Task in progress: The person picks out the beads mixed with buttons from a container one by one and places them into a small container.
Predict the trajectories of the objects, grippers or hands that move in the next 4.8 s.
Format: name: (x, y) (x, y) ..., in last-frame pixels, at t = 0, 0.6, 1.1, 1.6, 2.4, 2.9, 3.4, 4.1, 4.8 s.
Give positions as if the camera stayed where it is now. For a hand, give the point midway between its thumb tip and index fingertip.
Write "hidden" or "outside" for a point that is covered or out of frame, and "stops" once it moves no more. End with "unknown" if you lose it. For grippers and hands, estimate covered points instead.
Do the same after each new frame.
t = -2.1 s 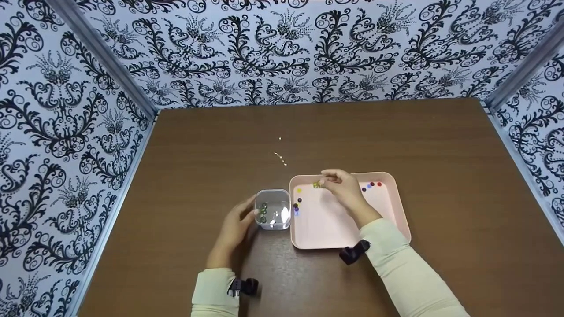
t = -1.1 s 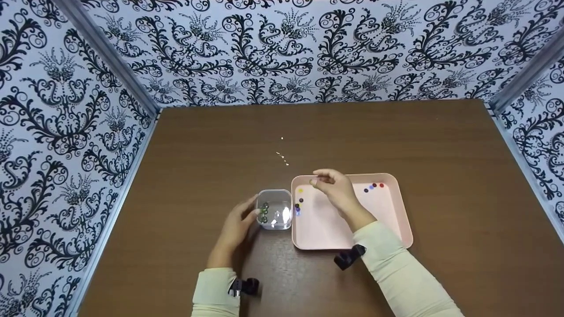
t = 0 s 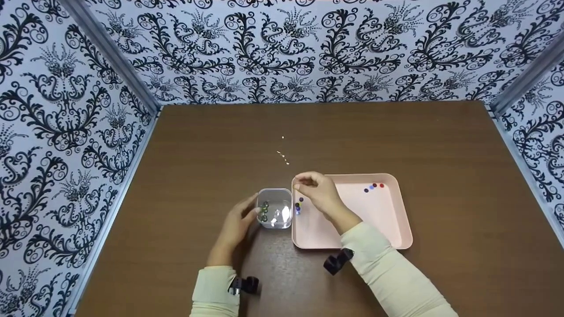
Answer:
green glass bead: (296, 187) (288, 191) (282, 194) (279, 196) (275, 202) (275, 204) (286, 202) stops
right hand: (297, 185) (288, 191) (282, 194) (279, 195) (275, 201) (276, 205) (275, 206) (275, 203) (283, 202)

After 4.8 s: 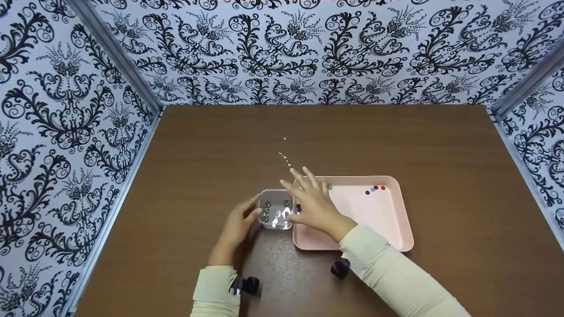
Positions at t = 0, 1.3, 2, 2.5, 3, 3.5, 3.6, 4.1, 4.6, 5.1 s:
right hand: (285, 202) (305, 193) (312, 191) (318, 189) (322, 188) (325, 188) (325, 188) (329, 189) stops

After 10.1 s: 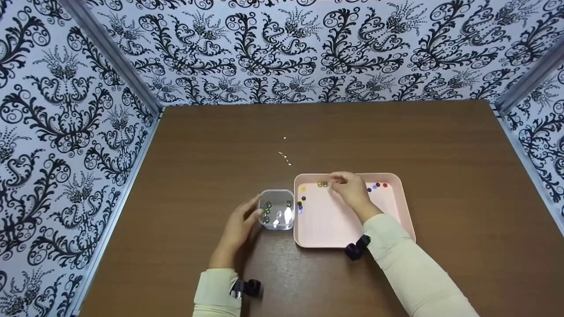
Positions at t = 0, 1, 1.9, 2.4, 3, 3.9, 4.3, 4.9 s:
green glass bead: (330, 183) (331, 182) (331, 181) (329, 180) (324, 180) (315, 180) (310, 182) (303, 184)
right hand: (332, 182) (334, 181) (334, 180) (333, 179) (327, 179) (318, 179) (313, 181) (306, 183)

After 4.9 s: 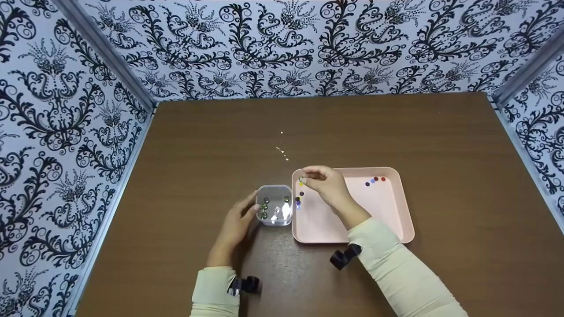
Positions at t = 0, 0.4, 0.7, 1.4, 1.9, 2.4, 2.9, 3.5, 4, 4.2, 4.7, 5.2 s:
green glass bead: (301, 180) (298, 183) (294, 185) (287, 190) (283, 193) (279, 196) (277, 197) (277, 200) (278, 210) hidden hidden hidden
right hand: (304, 178) (300, 182) (296, 184) (288, 188) (284, 192) (280, 195) (277, 197) (277, 201) (276, 203) (276, 200) (279, 196) (284, 196)

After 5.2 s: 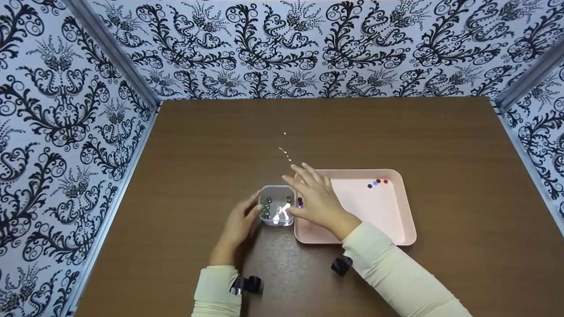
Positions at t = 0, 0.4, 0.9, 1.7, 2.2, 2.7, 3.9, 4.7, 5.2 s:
right hand: (287, 196) (292, 193) (299, 187) (310, 183) (315, 181) (320, 178) (326, 177) stops

